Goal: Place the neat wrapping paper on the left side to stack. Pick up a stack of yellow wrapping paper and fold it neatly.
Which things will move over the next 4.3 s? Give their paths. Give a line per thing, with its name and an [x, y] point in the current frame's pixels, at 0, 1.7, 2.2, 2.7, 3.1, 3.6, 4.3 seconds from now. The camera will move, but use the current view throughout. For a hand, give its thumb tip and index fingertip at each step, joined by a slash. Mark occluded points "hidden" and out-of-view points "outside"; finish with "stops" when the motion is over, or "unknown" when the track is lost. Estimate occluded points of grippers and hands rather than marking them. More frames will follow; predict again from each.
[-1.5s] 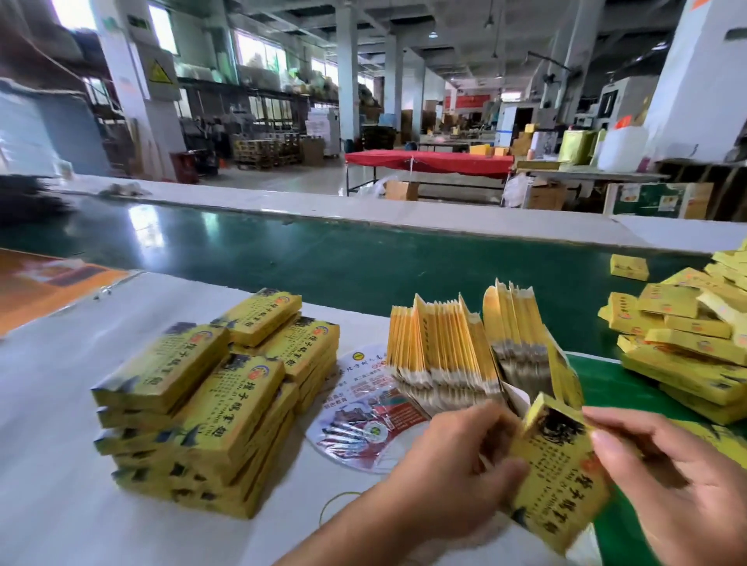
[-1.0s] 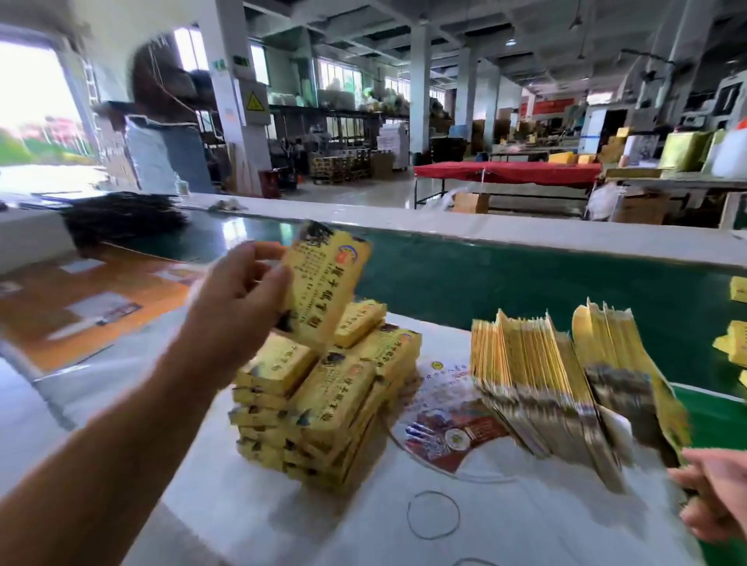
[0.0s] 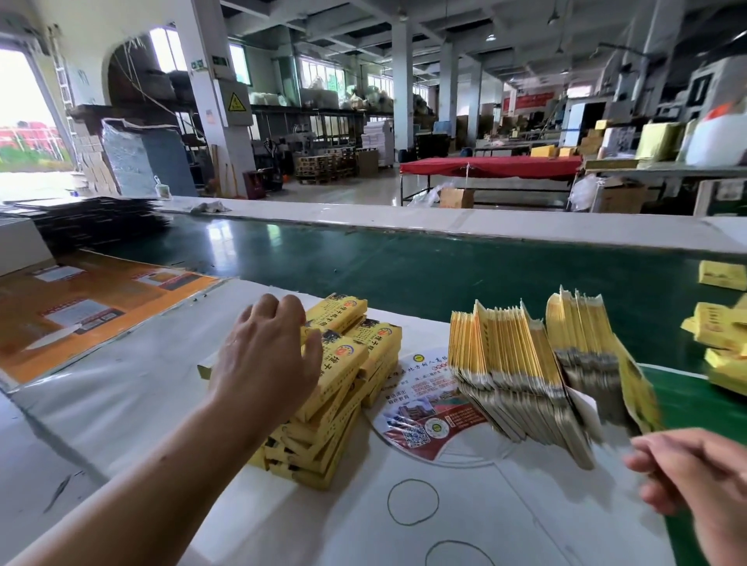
yellow printed carton: [638, 397] [552, 490] [552, 484] [553, 471] [578, 474] [593, 481] [600, 478]
right hand: [661, 444]/[630, 432] [634, 435]/[640, 370] [597, 462]/[593, 443] [610, 450]/[616, 398] [603, 442]/[587, 425] [629, 434]/[629, 476] [628, 448]/[637, 384]

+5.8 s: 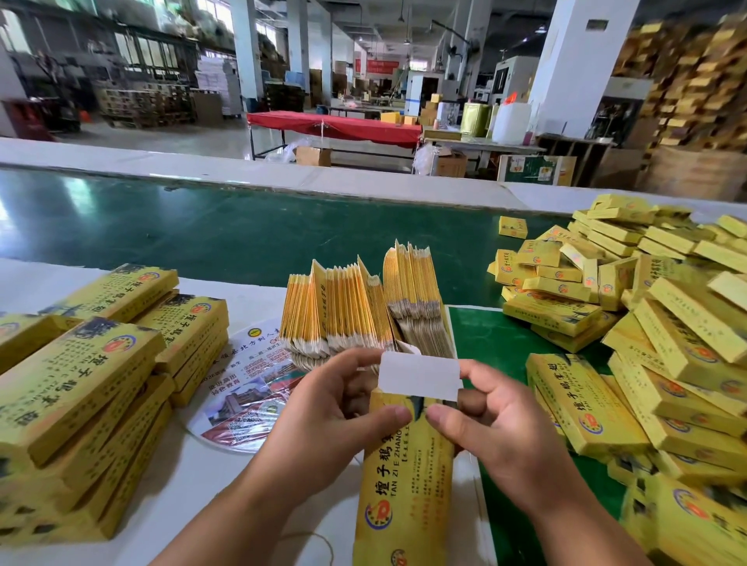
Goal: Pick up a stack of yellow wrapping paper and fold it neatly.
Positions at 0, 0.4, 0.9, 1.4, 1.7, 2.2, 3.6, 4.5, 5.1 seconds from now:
yellow printed carton: [405, 478] [410, 491] [412, 488] [404, 467] [411, 419] [415, 417] [434, 349] [410, 409] [421, 407]
left hand: [412, 416]/[402, 358] [415, 417]/[402, 404] [403, 398]/[405, 400] [411, 402]/[404, 377] [456, 471]/[407, 397] [439, 472]/[412, 379] [385, 358]/[387, 368] [402, 398]/[382, 348] [406, 404]/[401, 358]
right hand: [429, 411]/[421, 362] [425, 410]/[413, 388] [441, 396]/[414, 387] [439, 394]/[425, 382] [434, 392]/[426, 391] [439, 379]/[432, 398] [502, 365]/[515, 326] [434, 397]/[449, 355] [442, 398]/[437, 380]

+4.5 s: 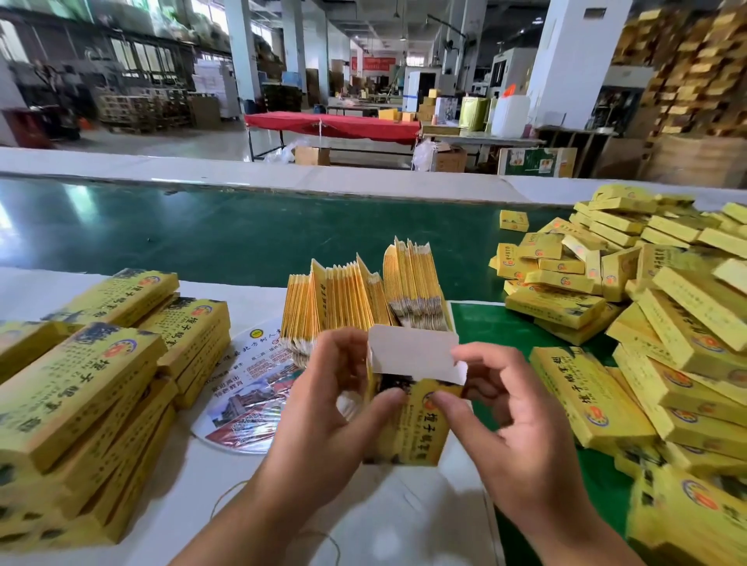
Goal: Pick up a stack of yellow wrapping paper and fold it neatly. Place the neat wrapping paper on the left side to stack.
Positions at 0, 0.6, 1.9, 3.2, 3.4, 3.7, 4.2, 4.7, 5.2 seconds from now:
yellow printed carton: [412, 406] [423, 403] [419, 412] [428, 407] [421, 407] [419, 405] [376, 380] outside [15, 346]
left hand: [403, 395]/[382, 345] [407, 401]/[402, 355] [401, 379]/[406, 369] [446, 460]/[417, 365] [440, 455]/[409, 366] [437, 445]/[406, 356] [413, 432]/[333, 294] [42, 259]/outside [69, 313]/outside
right hand: [435, 394]/[449, 350] [445, 394]/[438, 377] [447, 390]/[440, 368] [451, 375]/[451, 396] [440, 381]/[433, 392] [423, 388]/[420, 350] [468, 351]/[453, 337] [445, 394]/[416, 386] [474, 376]/[451, 376]

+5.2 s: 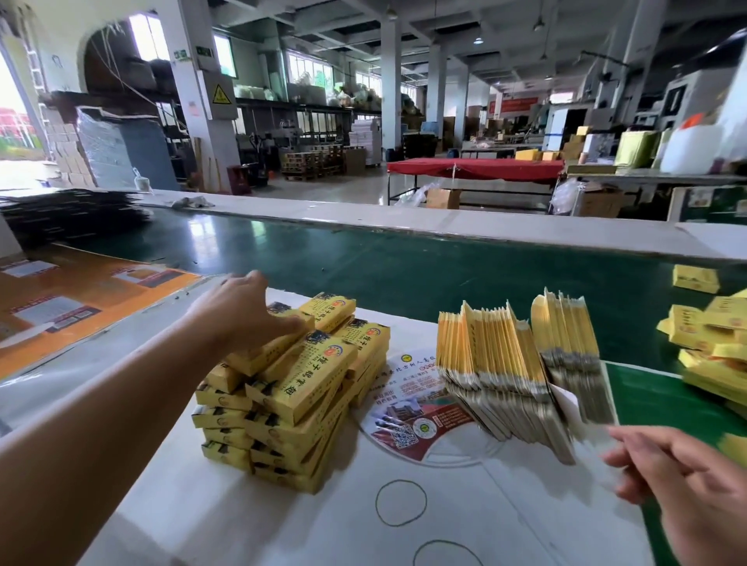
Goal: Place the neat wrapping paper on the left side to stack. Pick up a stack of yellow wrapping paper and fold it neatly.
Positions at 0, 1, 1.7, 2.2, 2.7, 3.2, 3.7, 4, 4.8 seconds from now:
yellow printed carton: [271, 338] [301, 326] stops
bundle of flat yellow cartons: [570, 348] [567, 344] [566, 341] [568, 340] [555, 327] [581, 341] [686, 295] [563, 433] [541, 414]
left hand: [305, 322]/[264, 286] [603, 490]/[596, 490] [595, 481]/[588, 486] [590, 476]/[584, 484] [595, 482]/[585, 482] [591, 476]/[584, 477] [539, 401]/[552, 387] [551, 404]/[576, 393] [561, 431]/[532, 384]
right hand: [655, 440]/[622, 436] [595, 399]/[593, 367] [570, 370]/[603, 348] [571, 351]/[604, 342] [547, 366]/[568, 306] [580, 356]/[606, 321] [722, 306]/outside [587, 440]/[609, 378] [599, 473]/[609, 470]

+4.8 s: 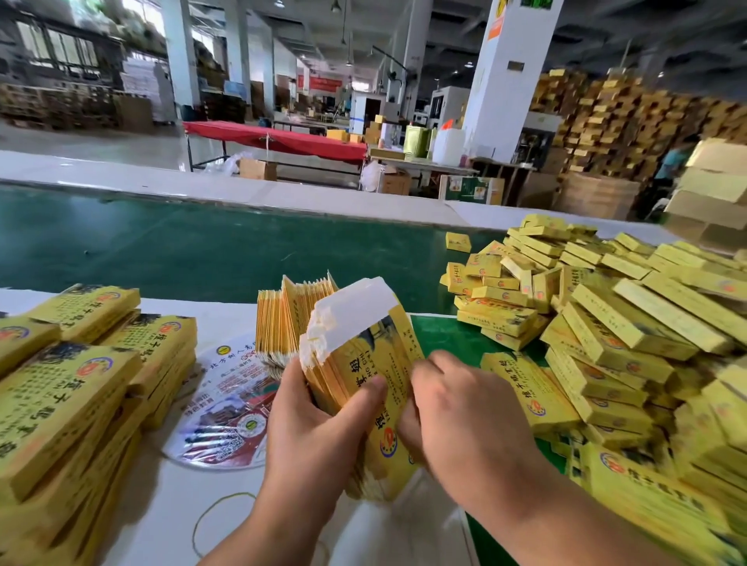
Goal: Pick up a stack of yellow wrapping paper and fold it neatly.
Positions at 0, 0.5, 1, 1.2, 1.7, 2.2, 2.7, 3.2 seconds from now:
bundle of flat yellow cartons: [364, 379] [357, 379] [354, 373] [353, 374] [348, 373] [348, 374] [373, 391] [349, 371]
left hand: [383, 389]/[354, 350] [380, 387]/[347, 348] [370, 379]/[337, 339] [374, 382]/[341, 350] [369, 379]/[337, 348] [345, 367]/[327, 340] [351, 369]/[357, 345] [316, 343]/[347, 324]
right hand: [414, 414]/[421, 410] [406, 409]/[418, 410] [403, 402]/[410, 409] [397, 400]/[410, 403] [404, 398]/[417, 398] [415, 418]/[426, 423] [505, 346]/[492, 389] [475, 363]/[453, 453]

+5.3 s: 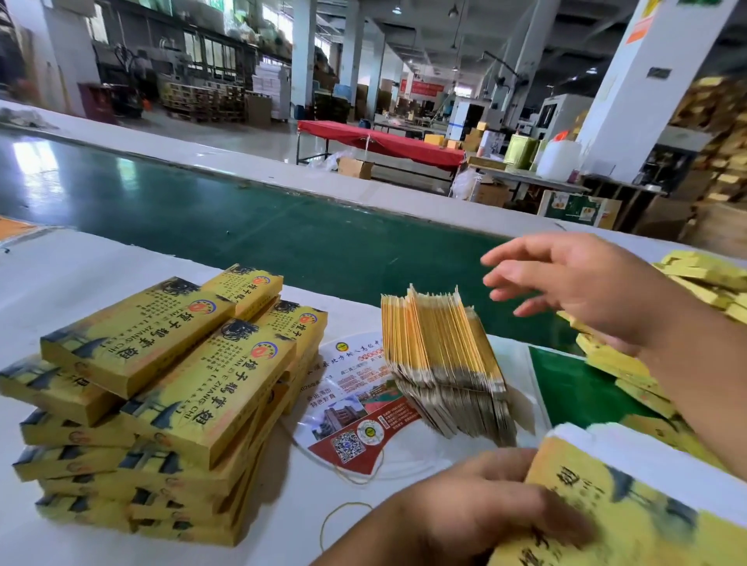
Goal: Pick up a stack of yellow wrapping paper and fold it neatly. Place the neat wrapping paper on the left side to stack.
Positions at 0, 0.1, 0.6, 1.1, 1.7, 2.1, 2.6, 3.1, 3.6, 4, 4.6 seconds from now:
bundle of flat yellow cartons: hidden hidden [727, 485] [592, 329] [533, 354] [542, 361] [564, 364] stops
yellow printed carton: hidden hidden hidden hidden hidden hidden [580, 398] [704, 325] [487, 427] [530, 491] [556, 550]

